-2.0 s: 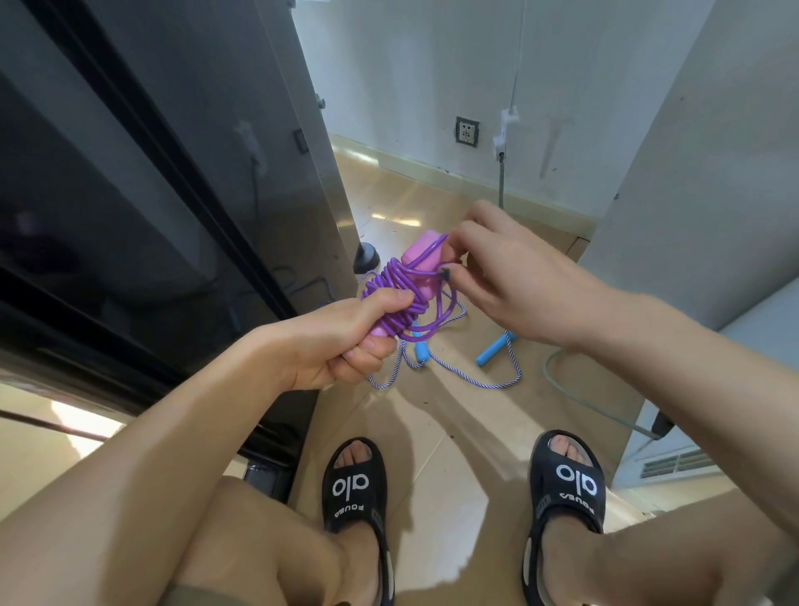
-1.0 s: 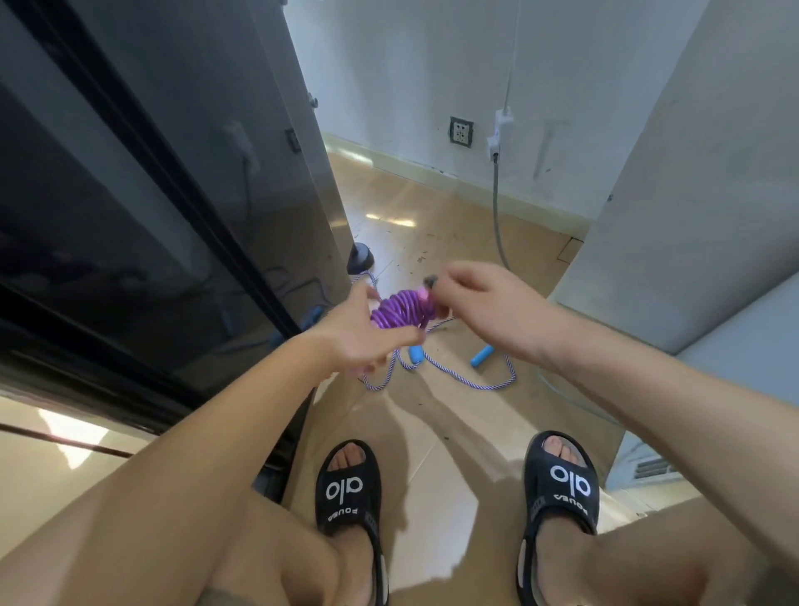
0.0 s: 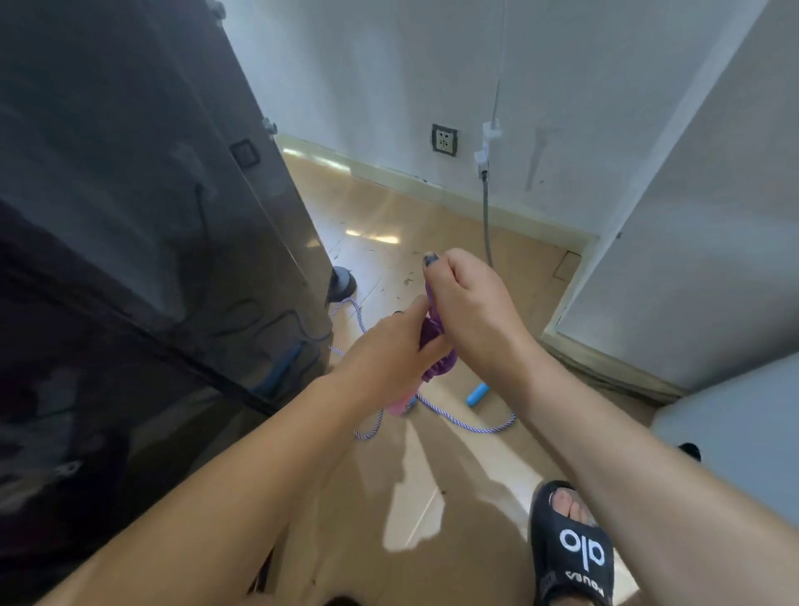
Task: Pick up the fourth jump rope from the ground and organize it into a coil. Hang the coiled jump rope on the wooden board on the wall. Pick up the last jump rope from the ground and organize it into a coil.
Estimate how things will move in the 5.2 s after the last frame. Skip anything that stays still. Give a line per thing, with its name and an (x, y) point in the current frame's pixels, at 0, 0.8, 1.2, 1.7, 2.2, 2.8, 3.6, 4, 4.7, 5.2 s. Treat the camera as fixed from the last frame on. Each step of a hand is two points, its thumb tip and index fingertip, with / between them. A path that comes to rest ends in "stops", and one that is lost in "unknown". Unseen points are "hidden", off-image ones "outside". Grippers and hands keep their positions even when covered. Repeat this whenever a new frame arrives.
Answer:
purple jump rope with pink handles: (434, 350) hidden hidden hidden hidden outside outside hidden hidden hidden

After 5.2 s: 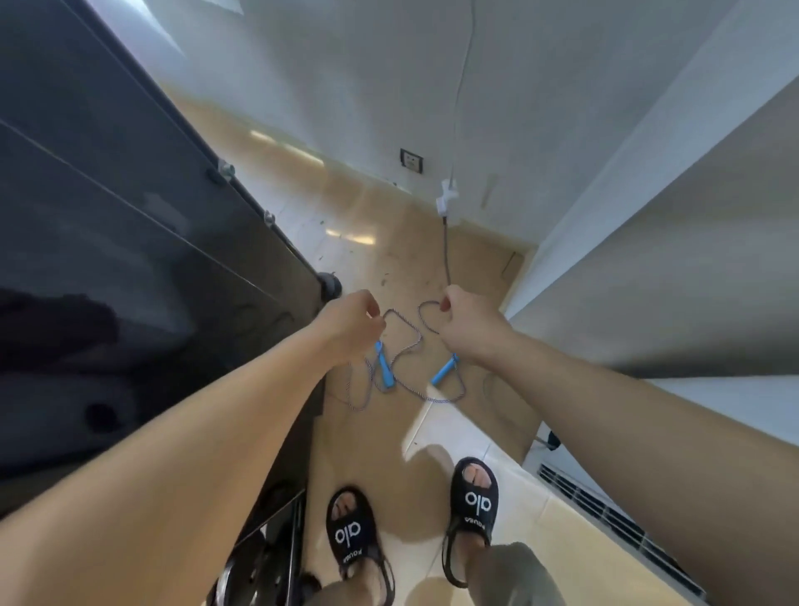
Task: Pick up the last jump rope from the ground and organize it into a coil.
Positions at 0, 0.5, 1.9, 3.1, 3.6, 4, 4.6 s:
striped jump rope with blue handles: (404, 360) (404, 360) (398, 380) (393, 399) (395, 385) stops
left hand: (380, 314)/(379, 309) (390, 400)/(393, 394) (384, 449)/(372, 467) (398, 457)/(403, 456) (355, 451)/(349, 424) (341, 425)/(339, 445) (344, 434)/(334, 453)
right hand: (451, 323)/(443, 312) (421, 400)/(419, 387) (435, 448)/(422, 430) (406, 461)/(402, 464) (412, 443)/(415, 438) (423, 435)/(424, 435) (436, 423)/(435, 423)

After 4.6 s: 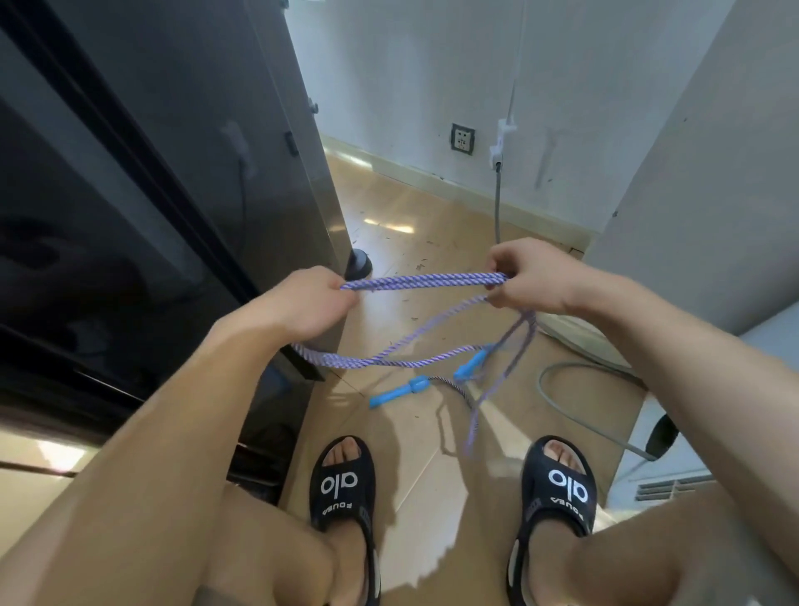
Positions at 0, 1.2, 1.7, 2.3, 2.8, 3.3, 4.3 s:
striped jump rope with blue handles: (427, 319) (425, 320) (428, 319) (428, 318) (431, 323) (431, 315) (443, 326)
left hand: (354, 295)/(334, 315) (402, 331)/(399, 285) (366, 297)/(355, 321) (385, 313)/(373, 323) (383, 297)/(357, 320) (386, 276)/(366, 294) (387, 321)/(385, 287)
right hand: (494, 300)/(494, 291) (447, 308)/(467, 304) (467, 256)/(497, 289) (471, 254)/(501, 289) (474, 261)/(509, 296) (472, 251)/(507, 285) (464, 271)/(505, 298)

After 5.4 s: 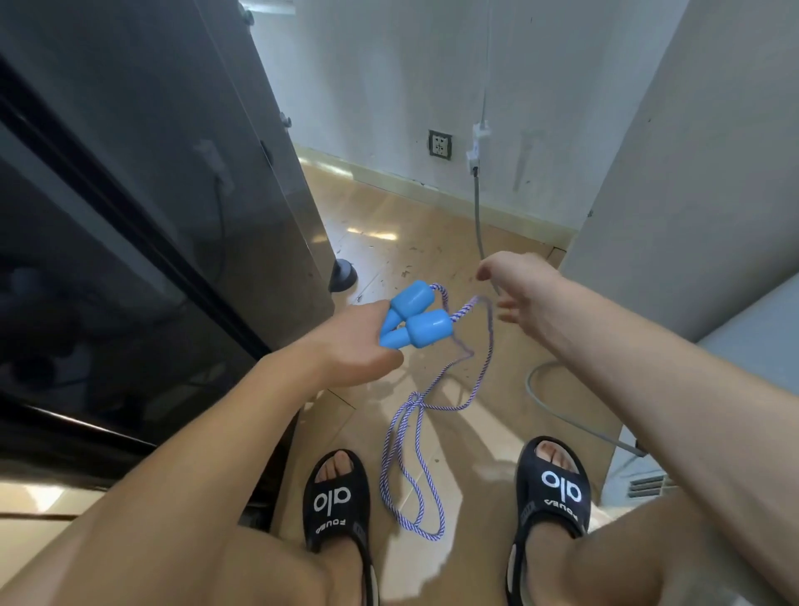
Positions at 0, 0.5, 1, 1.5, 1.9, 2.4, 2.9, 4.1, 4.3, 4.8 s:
striped jump rope with blue handles: (418, 327) (408, 319) (412, 302) (407, 281) (395, 297) (456, 368) (442, 310) (404, 291) (351, 282) (458, 377)
left hand: (392, 353)/(384, 340) (395, 345)/(394, 331) (398, 330)/(395, 298) (392, 325)/(367, 327) (374, 323)/(366, 323) (416, 372)/(410, 358) (421, 338)/(409, 340) (395, 318)/(386, 315) (338, 305)/(333, 308) (426, 383)/(417, 368)
right hand: (482, 278)/(493, 275) (396, 270)/(405, 301) (429, 248)/(423, 284) (462, 218)/(454, 271) (424, 367)/(429, 344) (411, 266)/(452, 286) (443, 303)/(447, 307) (415, 310)/(438, 333) (385, 336)/(419, 358) (401, 281)/(468, 286)

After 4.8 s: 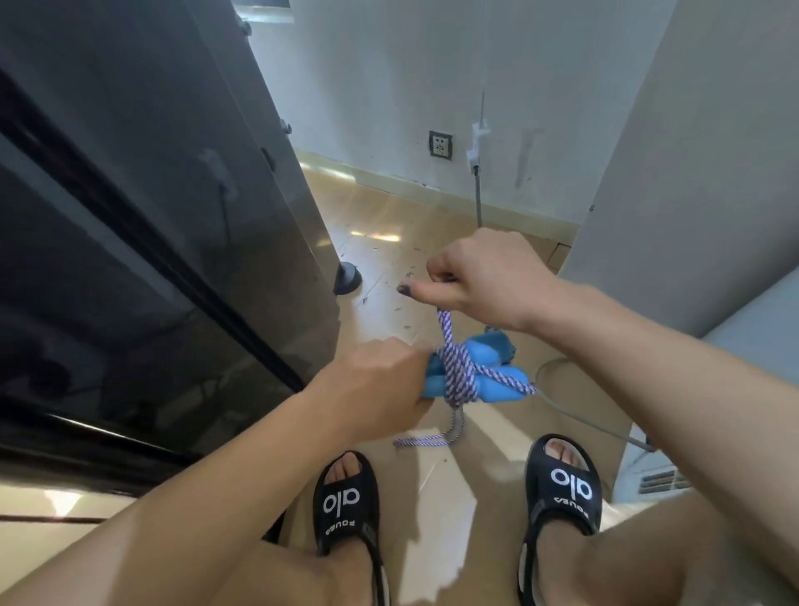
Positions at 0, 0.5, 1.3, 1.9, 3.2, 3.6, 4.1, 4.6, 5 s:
striped jump rope with blue handles: (459, 375) (442, 320) (458, 382) (363, 297) (355, 311) (442, 382) (385, 299) (408, 364) (402, 323)
left hand: (428, 381)/(419, 366) (426, 354)/(416, 349) (423, 385)/(430, 352) (364, 327)/(339, 301) (353, 341)/(338, 315) (415, 395)/(414, 366) (408, 342)/(393, 294) (397, 387)/(397, 358) (416, 372)/(412, 339)
right hand: (400, 281)/(466, 284) (444, 341)/(458, 345) (398, 294)/(462, 298) (387, 345)/(412, 373) (366, 339)/(417, 361) (374, 316)/(439, 315) (408, 303)/(441, 347) (380, 305)/(448, 311) (417, 292)/(431, 324)

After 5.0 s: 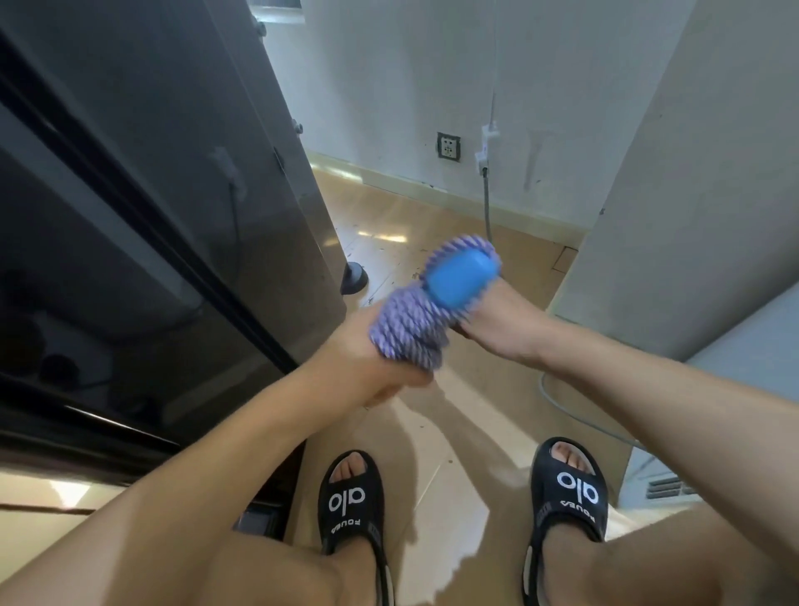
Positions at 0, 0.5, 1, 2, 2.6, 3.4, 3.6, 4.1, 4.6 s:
striped jump rope with blue handles: (415, 322) (388, 318) (418, 361) (383, 331) (385, 331) (391, 329) (387, 333) (388, 342) (390, 345)
left hand: (429, 372)/(426, 338) (388, 354)/(384, 324) (422, 408)/(417, 377) (397, 318)/(394, 318) (403, 324)/(387, 323) (399, 321)/(401, 320) (400, 324)/(404, 320) (396, 329)/(404, 336) (401, 331)/(407, 343)
right hand: (429, 293)/(442, 324) (400, 319)/(444, 324) (408, 313)/(452, 331) (412, 304)/(426, 326) (415, 292)/(423, 312) (430, 304)/(438, 295) (427, 304)/(433, 296) (425, 310)/(440, 303) (434, 311)/(437, 307)

